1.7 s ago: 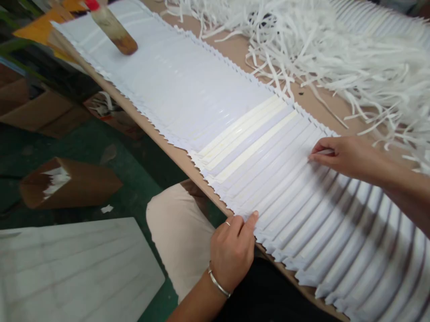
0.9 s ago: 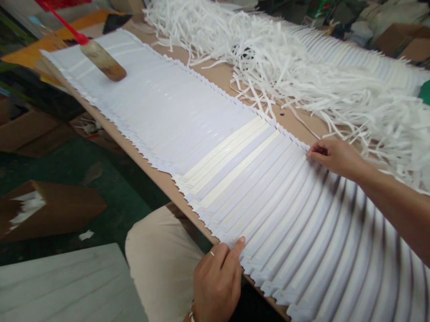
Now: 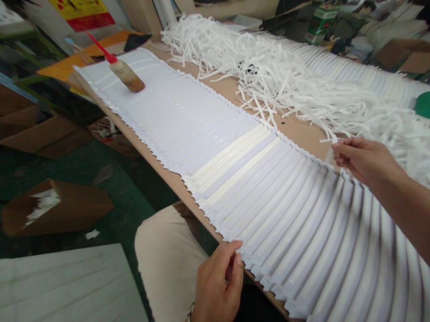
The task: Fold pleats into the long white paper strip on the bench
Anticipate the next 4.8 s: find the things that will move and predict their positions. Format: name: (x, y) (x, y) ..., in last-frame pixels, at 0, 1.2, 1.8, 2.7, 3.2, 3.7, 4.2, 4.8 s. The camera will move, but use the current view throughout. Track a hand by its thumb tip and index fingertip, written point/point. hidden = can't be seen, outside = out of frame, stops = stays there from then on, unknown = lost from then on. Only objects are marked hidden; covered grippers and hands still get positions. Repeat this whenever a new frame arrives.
thin white strip: (334, 141) (261, 228) (254, 219) (268, 195) (271, 188) (270, 185) (269, 194) hidden
thin white strip: hidden hidden hidden hidden hidden hidden (338, 147) (310, 243)
left hand: (237, 257)/(244, 248) (233, 252)/(238, 258) (237, 250)/(243, 230) (230, 245)/(239, 231) (229, 245)/(239, 230) (229, 244)/(240, 230) (224, 256)/(231, 247) (273, 252)/(271, 271)
right hand: (328, 146)/(338, 152) (254, 227)/(260, 230) (247, 218)/(257, 223) (291, 171)/(296, 173) (304, 155)/(308, 157) (304, 152)/(308, 153) (330, 143)/(331, 146) (280, 269)/(270, 271)

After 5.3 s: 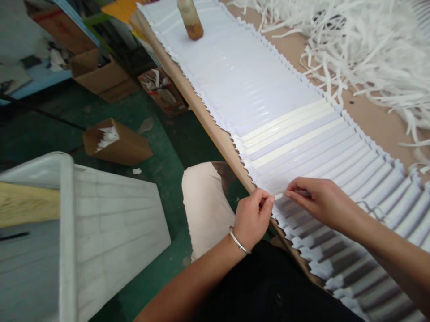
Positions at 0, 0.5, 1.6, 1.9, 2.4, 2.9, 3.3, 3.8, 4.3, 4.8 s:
thin white strip: (312, 191) (297, 179) (312, 162) (311, 160) (312, 157) (306, 164) (306, 164) hidden hidden hidden
thin white strip: hidden hidden hidden hidden hidden hidden (420, 141) (357, 201) (305, 181) (298, 170)
left hand: (274, 198)/(271, 208) (263, 198)/(268, 194) (260, 196)/(268, 187) (260, 196)/(268, 187) (260, 195)/(268, 186) (255, 198)/(265, 187) (253, 208)/(263, 199) (296, 211)/(294, 216) (268, 191)/(267, 199) (258, 190)/(263, 185)
right hand: (286, 193)/(290, 199) (282, 181)/(286, 185) (336, 150)/(341, 154) (337, 149)/(343, 153) (354, 138)/(356, 142) (402, 136)/(394, 136) (405, 144)/(403, 149) unknown

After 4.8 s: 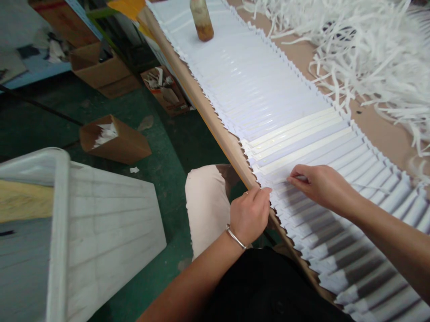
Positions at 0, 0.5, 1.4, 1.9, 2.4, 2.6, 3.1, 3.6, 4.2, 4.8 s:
thin white strip: (312, 179) (312, 172) (318, 158) (317, 157) (317, 156) (309, 162) (309, 162) hidden hidden hidden
thin white strip: hidden hidden hidden hidden hidden hidden (418, 162) (377, 202) (309, 175) (302, 167)
left hand: (267, 197)/(272, 192) (267, 196)/(274, 185) (262, 194)/(272, 185) (263, 193)/(272, 185) (261, 193)/(272, 184) (259, 194)/(266, 185) (258, 205)/(266, 199) (304, 209)/(308, 206) (270, 185)/(268, 194) (266, 189)/(271, 180)
right hand: (289, 179)/(293, 182) (298, 175)/(302, 177) (341, 149)/(346, 154) (358, 141)/(360, 144) (363, 139)/(365, 143) (407, 147)/(400, 147) (409, 161)/(415, 171) (310, 211)/(303, 217) (287, 178)/(290, 183) (285, 170)/(288, 174)

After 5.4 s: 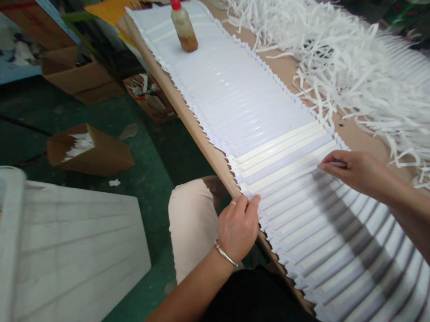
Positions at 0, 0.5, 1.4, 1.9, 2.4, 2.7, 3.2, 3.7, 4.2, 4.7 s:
thin white strip: (300, 176) (300, 172) (297, 168) (293, 174) (293, 174) hidden hidden hidden hidden hidden
thin white strip: hidden hidden hidden (387, 176) (378, 179) (337, 238) (301, 216) (294, 189) (289, 178) (289, 174)
left hand: (252, 208)/(259, 197) (251, 206)/(259, 196) (249, 207)/(259, 196) (240, 218)/(251, 208) (270, 236)/(284, 227) (323, 251)/(333, 248) (280, 225)/(282, 236) (256, 204)/(256, 212) (250, 205)/(255, 199) (251, 201)/(256, 190)
right hand: (318, 167)/(322, 171) (314, 162)/(320, 166) (336, 148)/(340, 152) (399, 164)/(395, 169) (376, 192)/(377, 202) (349, 259)/(354, 269) (293, 228)/(283, 224) (271, 192)/(277, 197) (271, 180)/(276, 185) (276, 173)/(287, 179)

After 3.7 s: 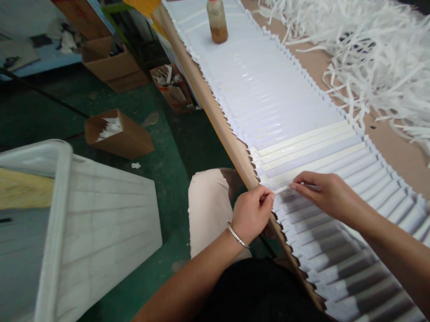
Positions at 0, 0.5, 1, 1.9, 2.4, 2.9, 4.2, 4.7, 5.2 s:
thin white strip: (313, 187) (308, 176) (308, 172) (311, 167) (313, 164) (309, 166) (309, 166) hidden hidden
thin white strip: hidden hidden hidden hidden hidden hidden (351, 225) (317, 211) (300, 169)
left hand: (273, 196)/(273, 203) (268, 196)/(273, 192) (268, 194)/(274, 184) (263, 192)/(273, 183) (263, 191)/(273, 182) (263, 191)/(273, 181) (317, 215)/(309, 233) (285, 214)/(289, 217) (259, 186)/(262, 188)
right hand: (291, 186)/(295, 193) (291, 175)/(295, 181) (298, 169)/(306, 177) (342, 153)/(345, 159) (361, 146)/(366, 151) (371, 147)/(376, 150) (322, 224)/(320, 232) (297, 207)/(296, 214) (281, 170)/(285, 176)

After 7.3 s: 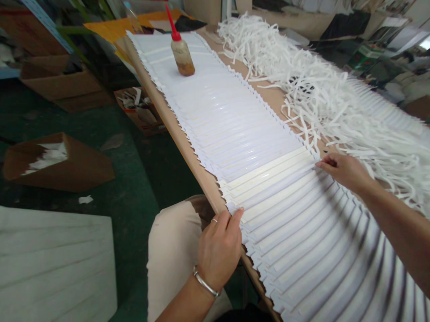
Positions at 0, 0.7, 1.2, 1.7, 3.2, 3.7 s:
left hand: (233, 225)/(243, 210) (233, 224)/(243, 209) (217, 255)/(217, 235) outside/(330, 305) outside outside
right hand: (318, 164)/(323, 169) (320, 162)/(323, 166) (410, 284)/(398, 268) outside (403, 278)/(386, 257) (354, 298)/(336, 274)

